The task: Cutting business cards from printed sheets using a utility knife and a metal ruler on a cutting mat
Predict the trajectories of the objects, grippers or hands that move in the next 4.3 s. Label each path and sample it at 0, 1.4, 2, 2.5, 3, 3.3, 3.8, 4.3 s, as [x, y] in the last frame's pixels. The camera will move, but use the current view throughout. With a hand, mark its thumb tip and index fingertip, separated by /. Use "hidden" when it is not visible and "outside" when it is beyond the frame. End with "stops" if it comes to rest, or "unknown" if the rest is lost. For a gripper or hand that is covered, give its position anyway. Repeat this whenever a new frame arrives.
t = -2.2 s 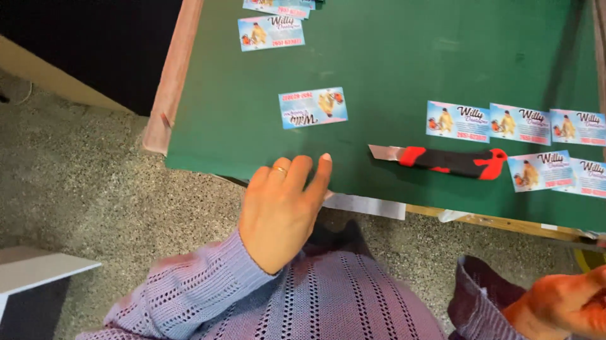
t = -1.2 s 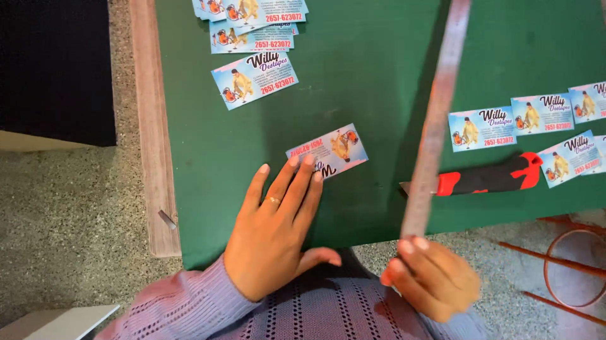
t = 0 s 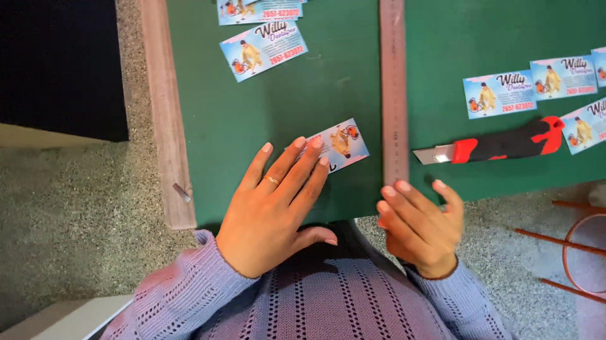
metal ruler: [394, 76] [441, 41] [418, 46] stops
red and black utility knife: [495, 144] [495, 144] [563, 155] outside outside [578, 193] [543, 184] [504, 175]
blue business card: [330, 149] outside outside stops
blue business card: [500, 93] [500, 93] [500, 93] [467, 117] [459, 104] [453, 105] [445, 130] [443, 131]
left hand: [341, 239]/[326, 165] [466, 241]/[469, 216] [452, 185]/[463, 146] [470, 192]/[462, 134] [459, 124]/[483, 99] [427, 115]/[457, 99] [438, 200]/[468, 149] [446, 213]/[465, 144]
right hand: [382, 219]/[380, 208] outside [578, 176]/[590, 137] outside outside/[580, 160] [584, 222]/[562, 188] [538, 216]/[554, 176] [508, 211]/[523, 171]

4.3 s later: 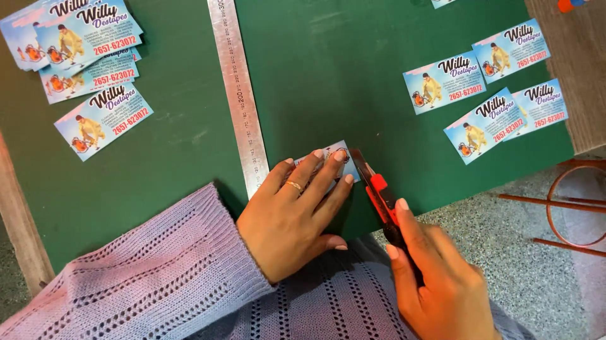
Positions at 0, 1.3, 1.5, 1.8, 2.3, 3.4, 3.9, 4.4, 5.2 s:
metal ruler: [239, 94] [239, 94] [239, 94] [239, 94] [254, 113] [325, 106] [329, 107] [331, 108] [323, 103]
red and black utility knife: [386, 210] [398, 235] [468, 233] [461, 116] [459, 132] [459, 132] [459, 132] [459, 132] [451, 127]
blue business card: [322, 168] [326, 169] [315, 176] [335, 191] [345, 171] [323, 164] [321, 166] [321, 168] [322, 178]
left hand: [348, 249]/[348, 178] [346, 247]/[351, 177] [343, 245]/[345, 195] [335, 242]/[337, 218] [288, 304]/[297, 273] [346, 185]/[332, 123] [347, 181]/[333, 121] [349, 181]/[333, 121] [350, 208]/[327, 119]
right hand: [398, 246]/[403, 203] [418, 280]/[413, 239] [458, 267]/[478, 225] [456, 164]/[463, 121] [325, 280]/[335, 198] [353, 260]/[345, 253] [353, 254]/[347, 249] [358, 251]/[349, 247] [446, 159]/[475, 120]

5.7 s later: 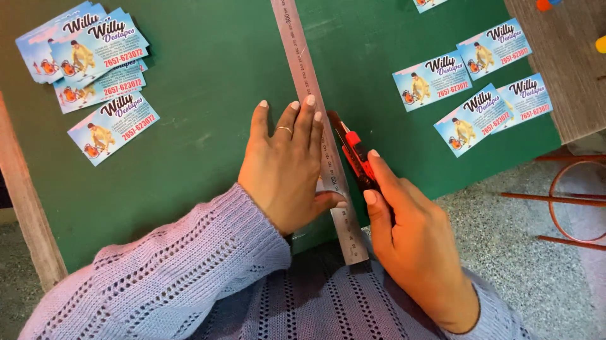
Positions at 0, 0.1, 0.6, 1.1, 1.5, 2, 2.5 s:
metal ruler: [309, 99] [308, 101] [310, 109] [308, 113] [295, 112] [265, 109] [265, 109]
red and black utility knife: [363, 170] [359, 173] [353, 181] [370, 241] [514, 232] [420, 146] [591, 212]
blue business card: hidden hidden hidden hidden [326, 157] [326, 175] hidden
left hand: [345, 203]/[320, 114] [345, 203]/[321, 113] [348, 205]/[321, 115] [346, 204]/[316, 115] [330, 197]/[304, 107] [358, 245]/[340, 185] [403, 73]/[418, 78]
right hand: [372, 197]/[371, 154] [366, 202]/[368, 157] [361, 225]/[359, 176] [384, 290]/[383, 243] [480, 263]/[509, 223] [419, 179]/[444, 141] [558, 227]/outside

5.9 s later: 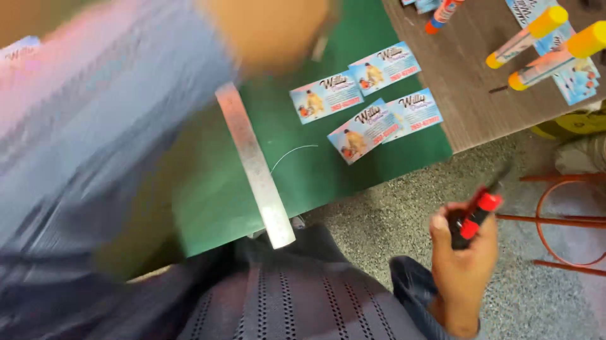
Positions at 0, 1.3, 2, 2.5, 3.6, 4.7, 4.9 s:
metal ruler: [230, 102] [230, 102] [223, 104] [203, 106] stops
red and black utility knife: [475, 215] [424, 211] [315, 205] [275, 228] [280, 222] [281, 216] [281, 217]
blue business card: [327, 96] [328, 86] [199, 166] [193, 167] [207, 166] stops
right hand: [438, 217]/[451, 208] [388, 210]/[402, 212] [284, 236]/[297, 223] [255, 252]/[259, 213] [258, 247]/[260, 214] [254, 245]/[261, 246] [257, 246]/[262, 231]

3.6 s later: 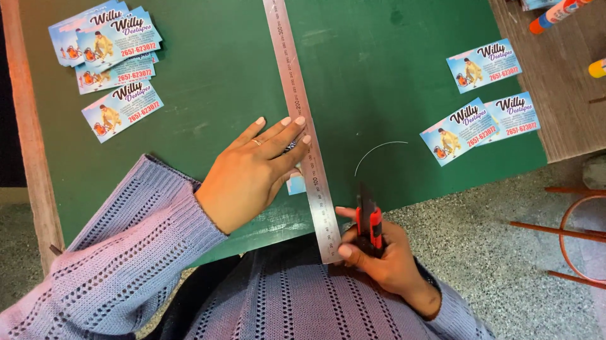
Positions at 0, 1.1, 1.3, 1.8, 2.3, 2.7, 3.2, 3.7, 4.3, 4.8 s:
metal ruler: [296, 99] [295, 97] [295, 97] [295, 99] [294, 103] [295, 107] [296, 112] [293, 93] stops
red and black utility knife: [369, 225] [373, 220] [371, 220] [364, 173] [330, 166] [331, 175] [359, 256] [494, 261] [377, 145] [380, 154]
blue business card: [296, 161] [295, 161] [294, 161] [297, 181] hidden hidden hidden [288, 152] [293, 180] [280, 236]
left hand: [295, 171]/[308, 143] [294, 173]/[308, 144] [295, 173]/[308, 144] [323, 208]/[308, 139] [329, 211]/[314, 133] [330, 206]/[316, 146] [331, 215]/[308, 156] [384, 259]/[375, 166] [311, 260]/[293, 203] [270, 256]/[285, 231]
right hand: [339, 248]/[338, 213] [337, 246]/[342, 246] [339, 246]/[341, 231] [362, 208]/[382, 156] [331, 200]/[340, 151] [330, 221]/[342, 169] [364, 306]/[373, 251] [467, 283]/[512, 246] [379, 177]/[392, 139] [336, 238]/[343, 196]

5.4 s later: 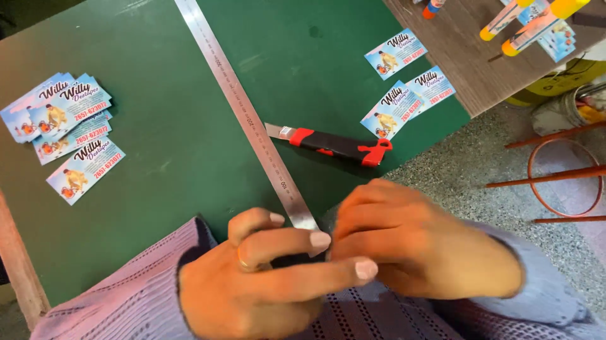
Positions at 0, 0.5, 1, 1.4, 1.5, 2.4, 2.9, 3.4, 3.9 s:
metal ruler: [241, 109] [233, 100] [233, 101] [239, 105] [239, 107] [253, 117] [235, 118] [228, 116] [229, 117]
blue business card: [392, 111] [392, 111] [392, 111] [392, 111] [392, 111] [241, 173] [243, 157] [243, 158] [239, 167]
left hand: [312, 276]/[317, 295] [283, 197]/[307, 193] [290, 199]/[307, 201] [289, 196]/[309, 200] [289, 193]/[310, 200] [235, 190]/[200, 143] [251, 191]/[240, 161] [248, 167]/[237, 133] [247, 166]/[236, 132]

